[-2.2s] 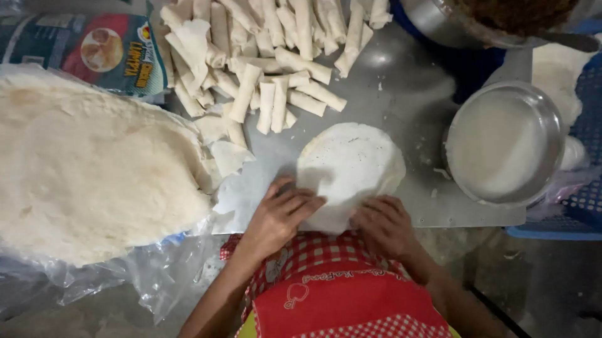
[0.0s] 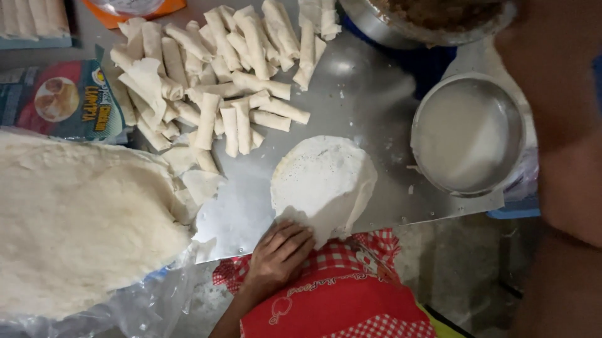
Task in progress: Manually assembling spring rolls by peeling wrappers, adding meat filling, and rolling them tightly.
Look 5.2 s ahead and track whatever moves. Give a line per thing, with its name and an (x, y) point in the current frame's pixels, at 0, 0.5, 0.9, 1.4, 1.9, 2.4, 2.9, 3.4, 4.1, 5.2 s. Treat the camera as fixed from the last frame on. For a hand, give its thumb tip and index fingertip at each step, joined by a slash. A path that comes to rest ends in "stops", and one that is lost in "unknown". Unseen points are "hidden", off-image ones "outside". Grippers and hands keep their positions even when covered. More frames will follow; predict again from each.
round spring roll wrapper: (323, 188) (321, 190) (321, 192) (321, 190) (329, 168) (322, 169) (320, 178) (324, 176) (323, 173) (312, 192)
metal fork: hidden (359, 186) (370, 197) (417, 185) (460, 112) (511, 26) stops
left hand: (311, 248)/(314, 239) (305, 245)/(310, 242) (308, 245)/(308, 241) (301, 246)/(311, 237) (311, 146)/(325, 137) (319, 205)/(324, 190) (303, 184)/(289, 173) (282, 197)/(292, 188) (326, 210)/(330, 191) (324, 215)/(322, 208)

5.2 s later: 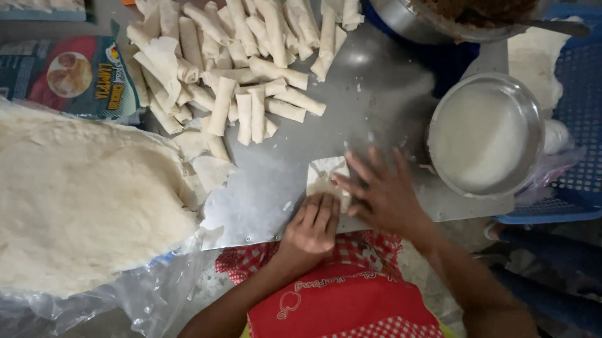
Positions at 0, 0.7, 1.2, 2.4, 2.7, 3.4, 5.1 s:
round spring roll wrapper: (327, 184) (328, 181) (328, 178) (330, 174) (323, 147) (298, 25) hidden
left hand: (338, 207)/(337, 201) (331, 202)/(333, 198) (330, 197)/(331, 192) (314, 164)/(308, 148) (299, 189)/(297, 184) (148, 199)/(153, 197) (189, 257)/(181, 219)
right hand: (349, 213)/(338, 176) (342, 197)/(334, 171) (336, 194)/(337, 187) (333, 206)/(310, 185) (319, 170)/(306, 148) (304, 59)/(282, 27) (323, 212)/(312, 189)

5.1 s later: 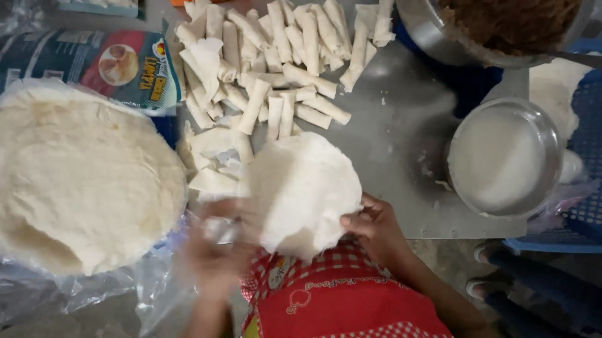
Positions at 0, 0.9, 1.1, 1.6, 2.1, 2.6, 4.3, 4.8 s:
round spring roll wrapper: (301, 192) (284, 190) (287, 193) (287, 194) (290, 203) (283, 196) (42, 224) (40, 194)
left hand: (212, 249)/(208, 211) (342, 241)/(327, 216) (336, 228)/(336, 223) (321, 203)/(320, 197) (326, 190)/(325, 200) (282, 169)/(277, 172) outside outside
right hand: (340, 219)/(330, 195) (330, 220)/(331, 227) (335, 220)/(335, 230) (333, 209)/(334, 205) (335, 198)/(346, 195) (374, 177)/(378, 173) (178, 144)/(183, 141) (168, 199)/(132, 160)

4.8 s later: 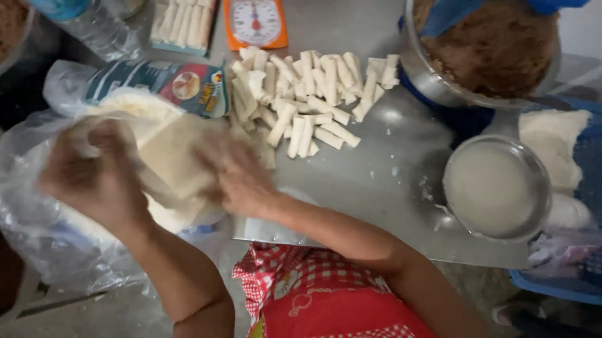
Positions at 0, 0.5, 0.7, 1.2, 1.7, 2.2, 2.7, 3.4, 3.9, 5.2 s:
metal fork: (547, 103) (547, 103) (547, 103) (547, 103) (547, 103) (547, 103) hidden hidden (415, 185) (488, 105)
round spring roll wrapper: (127, 160) (325, 129) (369, 136) (353, 198) (391, 174) (355, 209) (360, 206) (357, 207) (359, 203) (363, 200)
round spring roll wrapper: (183, 155) (232, 174) stops
left hand: (77, 141)/(76, 144) (302, 114)/(288, 70) (344, 115)/(368, 107) (337, 237)/(330, 204) (387, 194)/(382, 153) (341, 236)/(316, 194) (331, 242)/(316, 202) (341, 253)/(343, 242) (340, 253)/(343, 246) (346, 203)/(350, 196)
right hand: (206, 188)/(192, 146) (258, 239)/(245, 206) (274, 262)/(257, 225) (432, 200)/(447, 183) (443, 190)/(450, 182) (356, 211)/(373, 172) (491, 123)/(508, 88) (504, 61)/(519, 71) (445, 185)/(449, 191) (507, 108)/(514, 84)

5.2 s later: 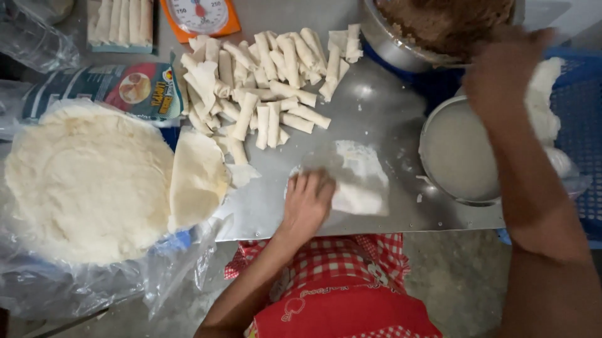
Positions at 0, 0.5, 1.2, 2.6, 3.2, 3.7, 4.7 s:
metal fork: (461, 66) (497, 55) stops
round spring roll wrapper: (343, 183) (339, 177) (346, 182) (345, 167) (344, 167) (341, 162) (340, 158)
left hand: (327, 189)/(330, 181) (338, 220)/(338, 207) (374, 222)/(360, 165) (333, 202)/(339, 202) (341, 198)/(341, 165) (335, 189)/(337, 187) (331, 168)/(330, 169)
right hand: (481, 66)/(485, 39) (344, 225)/(343, 205) (371, 227)/(391, 181) (349, 216)/(346, 213) (339, 202)/(345, 196) (344, 199)/(346, 189) (354, 178)/(354, 169)

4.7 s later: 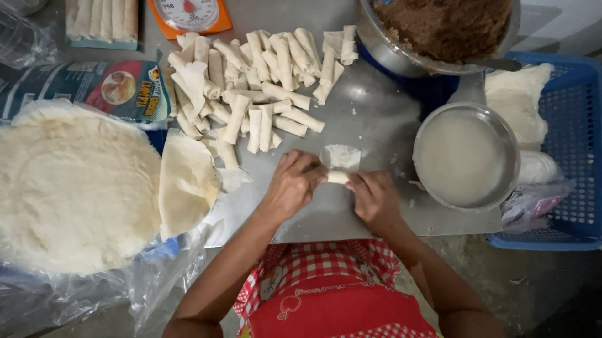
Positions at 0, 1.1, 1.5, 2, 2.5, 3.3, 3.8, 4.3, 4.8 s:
round spring roll wrapper: (338, 172) (244, 62) stops
round spring roll wrapper: (188, 182) (182, 175) (184, 175) (187, 164) (255, 205) (275, 188) (277, 196) (283, 193) (288, 200)
left hand: (326, 174)/(325, 176) (238, 200)/(212, 181) (211, 185)/(211, 190) (196, 175)/(201, 179) (205, 164)/(214, 176) (281, 184)/(274, 171) (291, 189)/(280, 181) (291, 193)/(275, 185) (273, 192)/(268, 181)
right hand: (349, 185)/(349, 175) (309, 140)/(297, 111) (275, 217)/(266, 199) (268, 219)/(262, 206) (283, 203)/(277, 170) (302, 180)/(304, 180) (295, 196)/(304, 196) (305, 188)/(303, 177) (308, 193)/(297, 182)

